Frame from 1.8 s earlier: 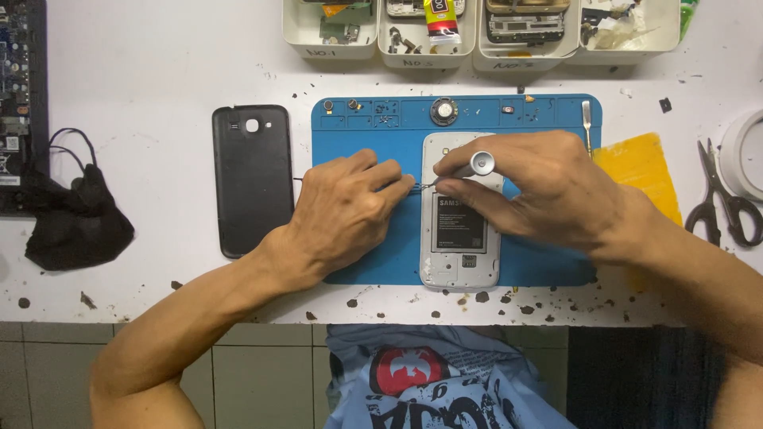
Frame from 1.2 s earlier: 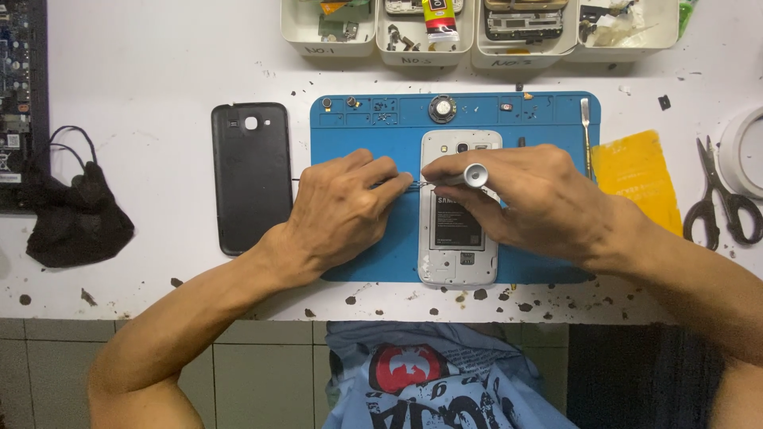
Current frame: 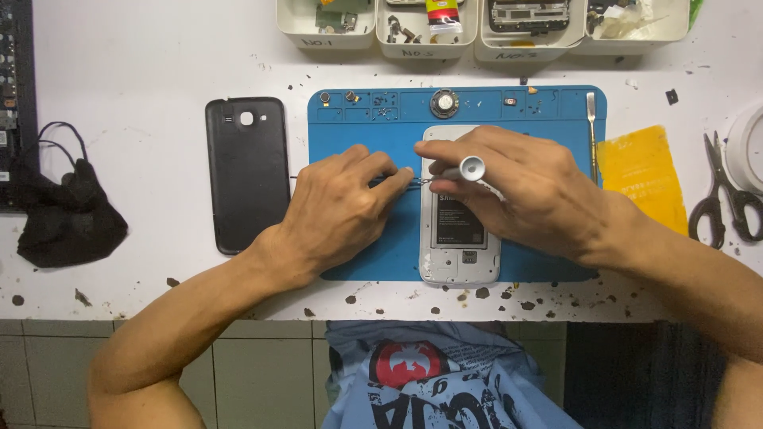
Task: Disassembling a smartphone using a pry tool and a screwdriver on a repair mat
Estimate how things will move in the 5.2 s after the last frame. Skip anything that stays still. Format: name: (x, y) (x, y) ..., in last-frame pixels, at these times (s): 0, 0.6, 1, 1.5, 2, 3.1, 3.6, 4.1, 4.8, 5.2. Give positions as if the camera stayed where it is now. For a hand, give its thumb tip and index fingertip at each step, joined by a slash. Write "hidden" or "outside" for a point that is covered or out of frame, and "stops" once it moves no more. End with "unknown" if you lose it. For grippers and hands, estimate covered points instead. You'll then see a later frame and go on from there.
right hand: (435, 186)/(423, 152) (442, 175)/(428, 136) (439, 174)/(432, 132) (440, 184)/(434, 139) (435, 186)/(429, 141) (426, 210)/(419, 148) (444, 197)/(424, 158) (442, 196)/(423, 156) (438, 190)/(433, 156) (432, 206)/(432, 156)

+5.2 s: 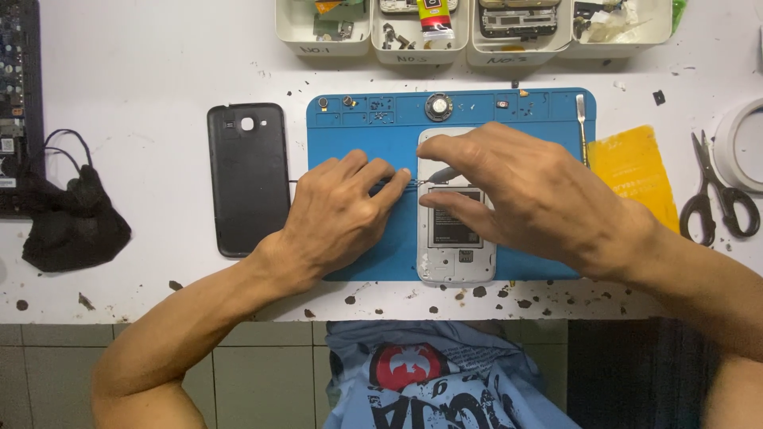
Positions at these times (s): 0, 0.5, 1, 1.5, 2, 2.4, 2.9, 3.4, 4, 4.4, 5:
silver precision screwdriver: (451, 173) (448, 176) hidden hidden hidden (573, 157) (559, 186) (548, 144) (576, 136) (623, 165) (621, 165)
right hand: (428, 205)/(427, 155) (431, 193)/(431, 162) (436, 196)/(428, 173) (453, 189)/(425, 173) (477, 196)/(413, 177) (554, 176)/(561, 78) (537, 184)/(546, 113) (529, 144)/(553, 72) (559, 119)/(577, 90) (621, 138)/(629, 138) (511, 172)/(517, 115)

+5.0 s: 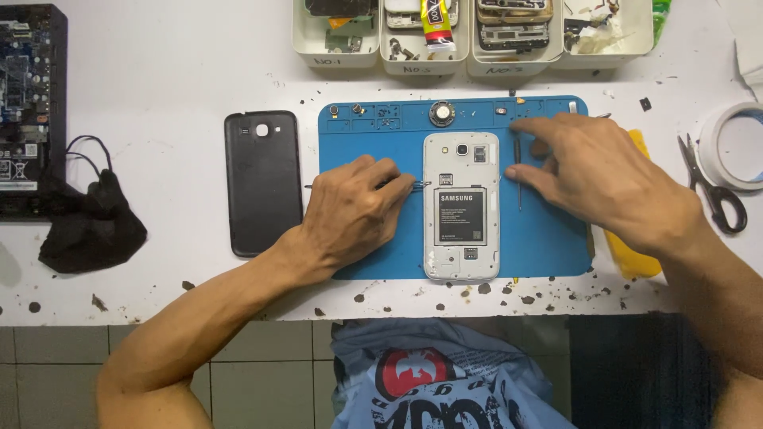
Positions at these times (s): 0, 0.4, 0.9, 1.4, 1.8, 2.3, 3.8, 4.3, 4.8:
small black screwdriver: (517, 168) (512, 142) (454, 170) (454, 172) (452, 175) hidden hidden (452, 175) (454, 174)
right hand: (511, 175)/(514, 122) (510, 159)/(502, 122) (462, 165)/(458, 154) (459, 167)/(457, 158) (450, 176)/(449, 166) (438, 194)/(431, 177) (432, 188)/(426, 171) (437, 182)/(431, 166) (440, 183)/(432, 164)

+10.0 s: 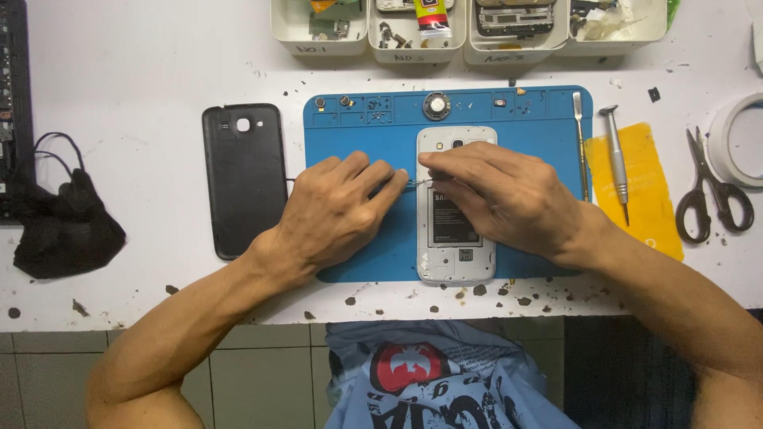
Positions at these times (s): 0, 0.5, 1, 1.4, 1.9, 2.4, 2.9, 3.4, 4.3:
small black screwdriver: (449, 176) (451, 175) (452, 176) (451, 174) (470, 172) (478, 182) (461, 176) stops
black tweezers with metal tips: (374, 186) (373, 186) (373, 186) (374, 186) (370, 171) (406, 198) (481, 192) (483, 182) (476, 185)
left hand: (386, 172)/(393, 177) (383, 171)/(393, 174) (385, 175)/(394, 174) (384, 173)/(394, 174) (394, 166)/(409, 149) (400, 180)/(403, 155) (433, 207)/(446, 191) (399, 186)/(401, 157) (412, 196)/(406, 170)
right hand: (437, 186)/(427, 160) (442, 186)/(431, 160) (443, 181)/(430, 163) (443, 182)/(429, 161) (465, 183)/(457, 162) (455, 217)/(443, 159) (469, 214)/(455, 175) (475, 190)/(463, 170) (471, 192)/(458, 169)

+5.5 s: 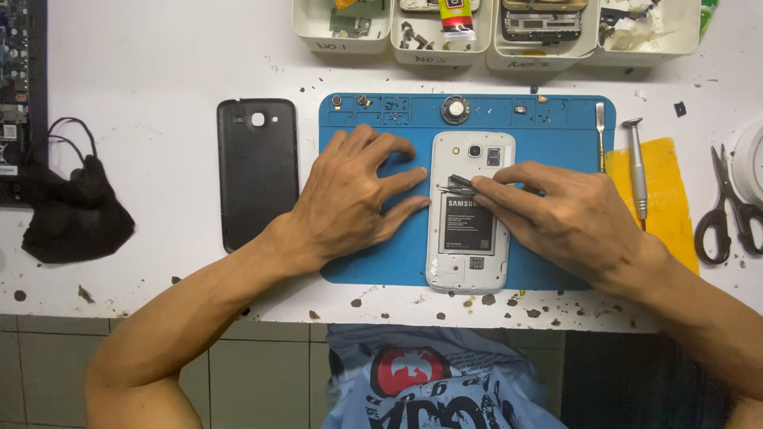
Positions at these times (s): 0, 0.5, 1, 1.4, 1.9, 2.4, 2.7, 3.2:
small black screwdriver: (475, 186) (475, 185) (474, 186) (474, 187) (472, 186) (470, 185) (469, 185) (408, 150)
left hand: (429, 200)/(421, 174) (427, 200)/(420, 175) (428, 200)/(419, 174) (428, 200)/(419, 174) (461, 180)/(453, 182) (451, 183)/(457, 187) (445, 171)/(456, 173) (372, 136)/(384, 129)

